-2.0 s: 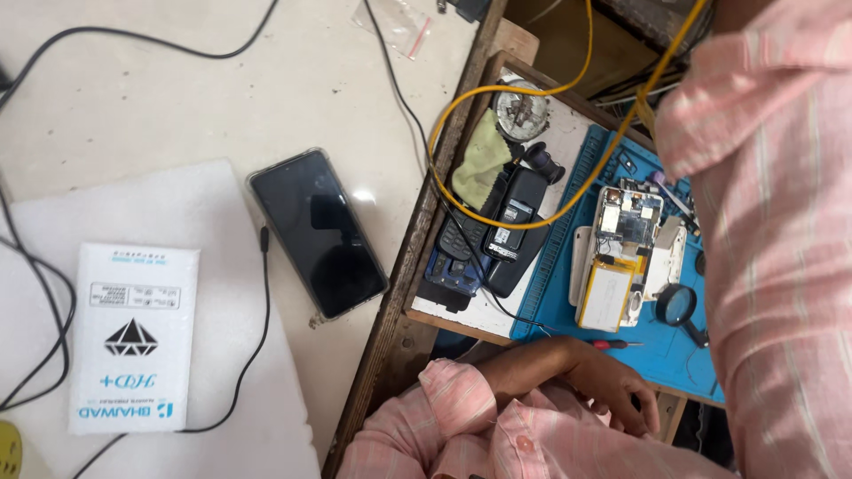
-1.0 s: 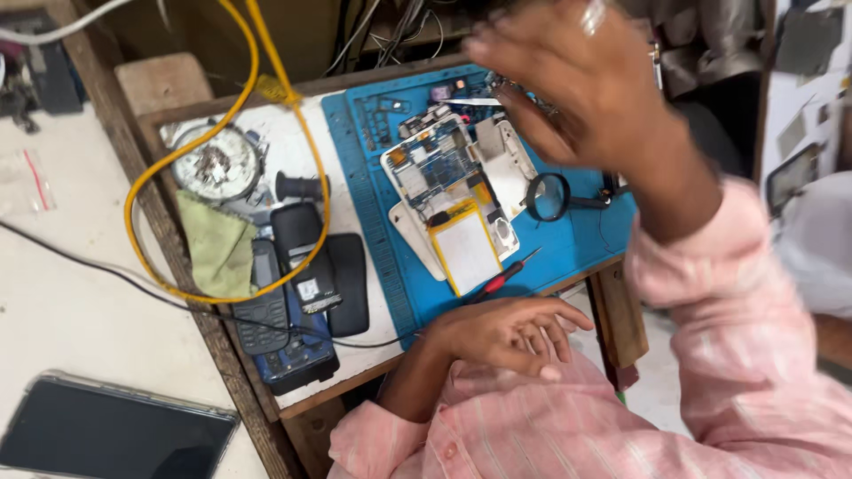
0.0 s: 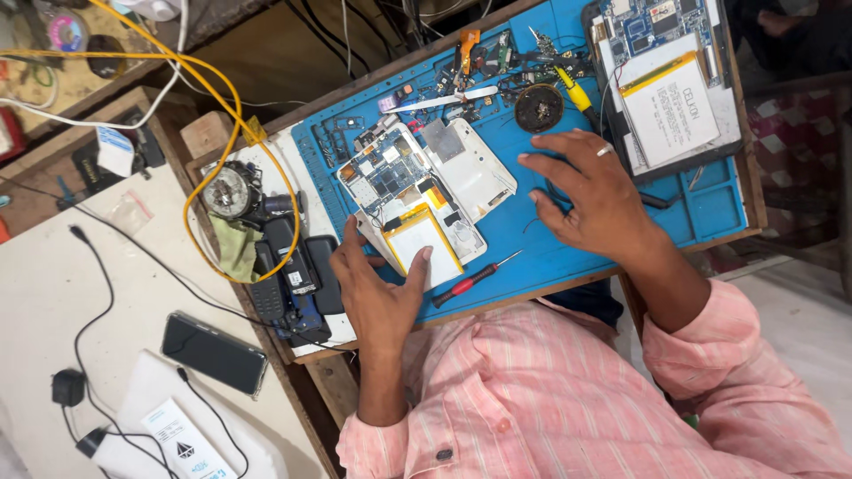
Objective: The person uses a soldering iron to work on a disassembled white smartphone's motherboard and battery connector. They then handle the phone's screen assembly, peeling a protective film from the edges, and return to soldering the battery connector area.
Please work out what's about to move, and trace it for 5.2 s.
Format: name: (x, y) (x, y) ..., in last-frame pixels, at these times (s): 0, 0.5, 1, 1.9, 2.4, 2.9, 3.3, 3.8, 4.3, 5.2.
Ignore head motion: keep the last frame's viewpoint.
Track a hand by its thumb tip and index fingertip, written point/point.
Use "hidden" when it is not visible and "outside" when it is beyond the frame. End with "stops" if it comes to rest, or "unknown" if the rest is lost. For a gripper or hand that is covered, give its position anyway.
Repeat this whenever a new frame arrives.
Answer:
white opened tablet screen assembly with motherboard and battery: (411, 206) (405, 206) (409, 215) (412, 255) (427, 261) (433, 258) (427, 260) (427, 261) (430, 260) (435, 258)
left hand: (426, 252)/(345, 216) (345, 214)/(321, 165) (337, 212)/(341, 167) (378, 231)/(397, 210) (412, 225)/(408, 210) (428, 220)/(411, 203) (421, 223)/(410, 206) (419, 222)/(412, 206) (424, 216)/(410, 203) (426, 209)/(409, 198)
right hand: (536, 194)/(527, 160) (423, 302)/(412, 227) (459, 292)/(439, 219) (479, 277)/(449, 225) (436, 231)/(436, 227) (447, 228)/(446, 221) (440, 231)/(442, 223) (439, 232)/(441, 225) (440, 230)/(438, 222) (445, 224)/(444, 217)

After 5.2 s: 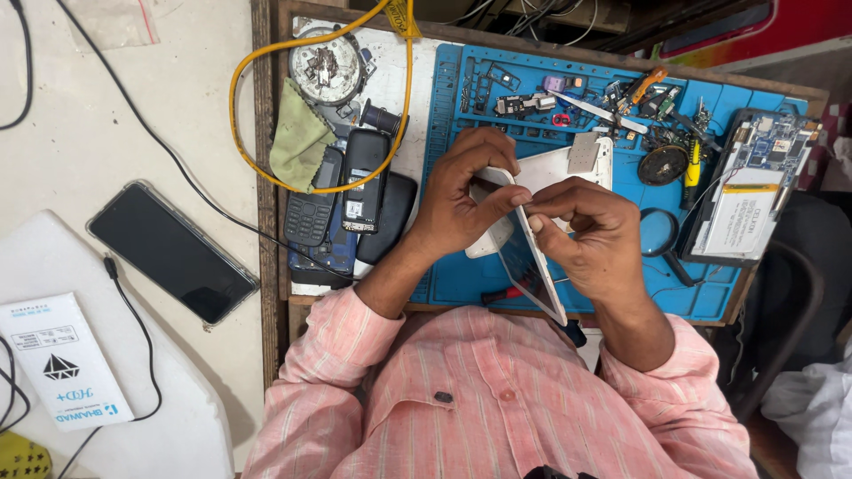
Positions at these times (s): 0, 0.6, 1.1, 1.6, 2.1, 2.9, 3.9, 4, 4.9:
white opened tablet screen assembly with motherboard and battery: (522, 249) (528, 237) (532, 236) (534, 235) (537, 233) (535, 234) (532, 230) stops
left hand: (532, 198)/(509, 178) (548, 182)/(522, 164) (555, 178)/(530, 149) (557, 177)/(532, 152) (564, 168)/(535, 146) (560, 169)/(534, 152) (549, 163)/(527, 153) (547, 164)/(526, 156) (549, 133)/(533, 129)
right hand: (529, 219)/(528, 211) (554, 204)/(556, 197) (565, 198)/(568, 193) (566, 198)/(572, 192) (571, 194)/(577, 185) (569, 194)/(576, 187) (558, 188)/(559, 187) (551, 185)/(554, 186) (510, 157)/(512, 162)

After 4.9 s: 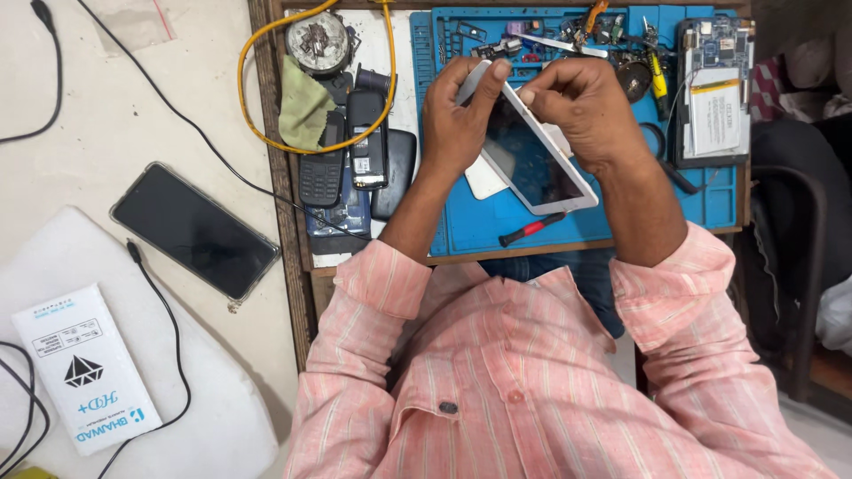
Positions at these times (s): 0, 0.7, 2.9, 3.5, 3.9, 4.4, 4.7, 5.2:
white opened tablet screen assembly with motherboard and battery: (526, 144) (517, 181) (503, 167) (493, 167) (482, 171) (485, 170) (494, 202) (488, 210)
red and black screwdriver: (538, 226) (538, 226) (538, 226) (591, 194) (628, 171) (661, 234) stops
left hand: (517, 47)/(503, 65) (472, 124)/(464, 134) (477, 64)/(482, 85) (458, 71)/(464, 89) (446, 70)/(453, 89) (452, 65)/(462, 83) (463, 109)/(467, 127) (455, 122)/(463, 137)
right hand: (490, 74)/(492, 79) (499, 156)/(498, 154) unknown

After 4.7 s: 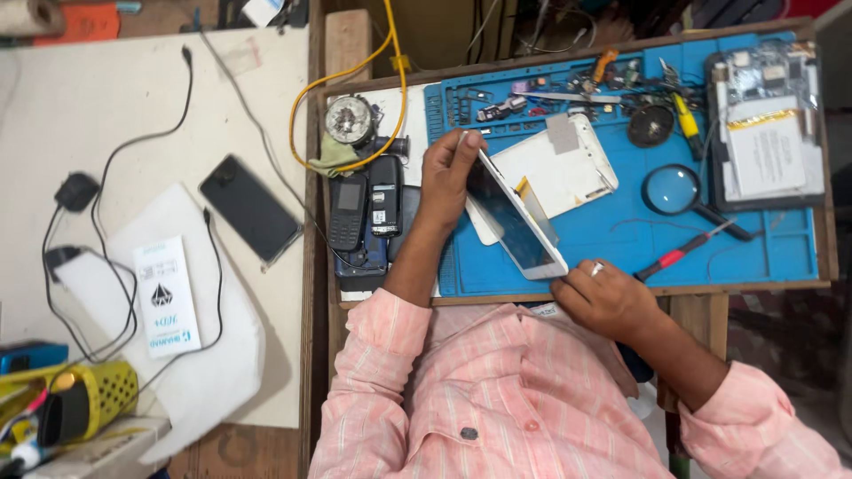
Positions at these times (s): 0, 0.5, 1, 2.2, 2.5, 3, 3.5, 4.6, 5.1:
white opened tablet screen assembly with motherboard and battery: (509, 213) (503, 220) (494, 250) (504, 265) (506, 259) (504, 262) (504, 261) stops
left hand: (478, 123)/(489, 141) (469, 134)/(484, 150) (478, 169)/(479, 183) (501, 207)/(486, 202) (497, 209)/(489, 201) (494, 220)/(486, 206) (493, 220)/(484, 206) (508, 207)/(492, 196) (507, 207)/(492, 195)
right hand: (563, 292)/(559, 284) (555, 308)/(557, 290) (509, 215)/(506, 209) (509, 234)/(511, 234) (513, 232)/(513, 231) (506, 239)/(509, 237) (504, 238)/(507, 238) (517, 229)/(520, 229) (516, 229)/(520, 229)

